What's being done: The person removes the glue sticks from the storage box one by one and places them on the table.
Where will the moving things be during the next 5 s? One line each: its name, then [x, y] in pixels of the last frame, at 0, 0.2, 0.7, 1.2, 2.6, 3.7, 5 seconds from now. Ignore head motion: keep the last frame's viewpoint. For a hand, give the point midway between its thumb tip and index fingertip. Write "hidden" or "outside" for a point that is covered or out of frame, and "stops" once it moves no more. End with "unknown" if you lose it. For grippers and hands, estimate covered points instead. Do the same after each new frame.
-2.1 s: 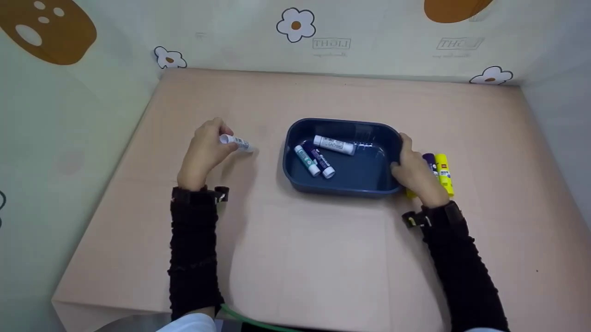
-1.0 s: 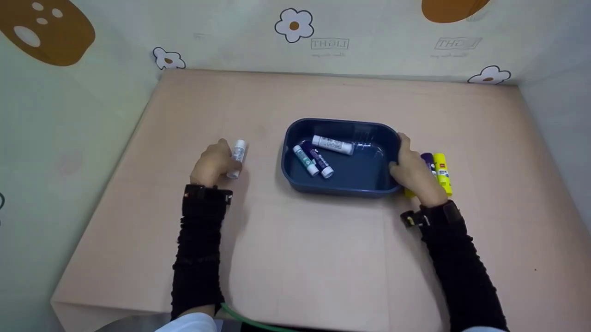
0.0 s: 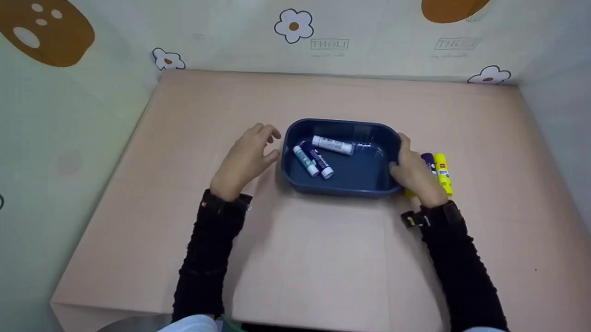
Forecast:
green and white glue stick: [306, 160] [306, 160] [309, 165] [309, 166] [312, 171] [279, 134] [250, 156]
left hand: [275, 147] [293, 157] [305, 168] [307, 170] [308, 171] [271, 129] [243, 150]

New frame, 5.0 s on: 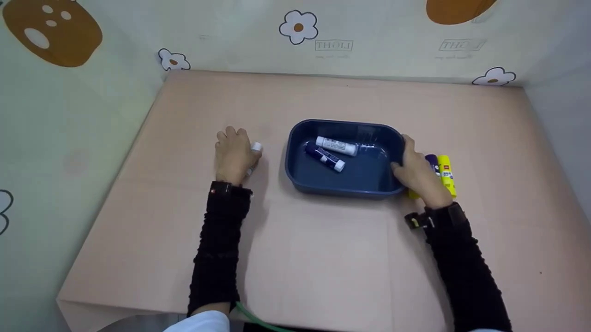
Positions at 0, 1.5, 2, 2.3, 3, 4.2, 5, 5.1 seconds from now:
dark purple glue stick: [325, 158] [325, 158] [329, 160] [324, 161] [321, 152] [269, 144] [259, 158] [259, 158]
left hand: [247, 151] [323, 155] [333, 164] [327, 166] [319, 166] [268, 160] [258, 162] [258, 158]

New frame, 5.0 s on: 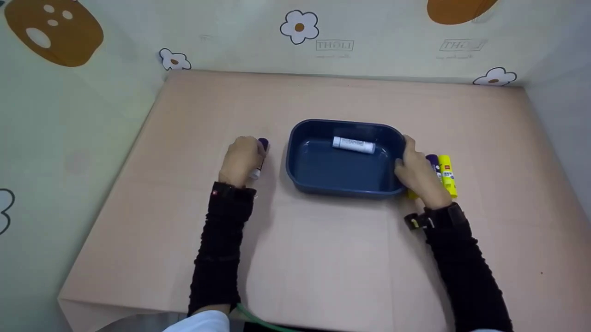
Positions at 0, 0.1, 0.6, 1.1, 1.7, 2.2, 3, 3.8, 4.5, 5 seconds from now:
white glue stick: [354, 145] [354, 145] [354, 145] [354, 145] [354, 145] [354, 145] [337, 167] [312, 136] [261, 140] [263, 152]
left hand: [258, 161] [259, 158] [302, 146] [314, 153] [321, 159] [329, 173] [322, 165] [303, 136] [254, 140] [261, 156]

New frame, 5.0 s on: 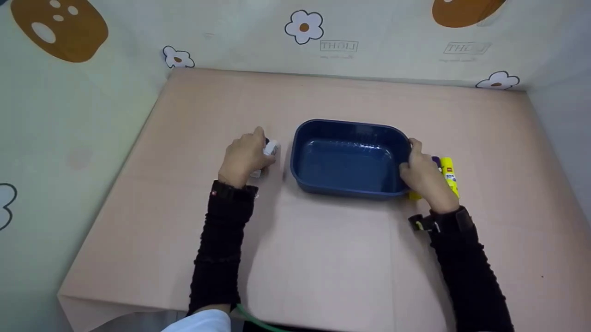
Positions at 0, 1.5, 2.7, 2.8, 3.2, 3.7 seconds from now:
white glue stick: [269, 151] hidden hidden hidden [267, 178] [267, 178]
dark blue storage box: [351, 159] [351, 159] [351, 158] [351, 156] [350, 143] [351, 129]
left hand: [264, 155] [267, 158] [290, 161] [289, 159] [290, 144] [294, 137]
right hand: [406, 153] [406, 153] [409, 164] [407, 162] [404, 149] [405, 141]

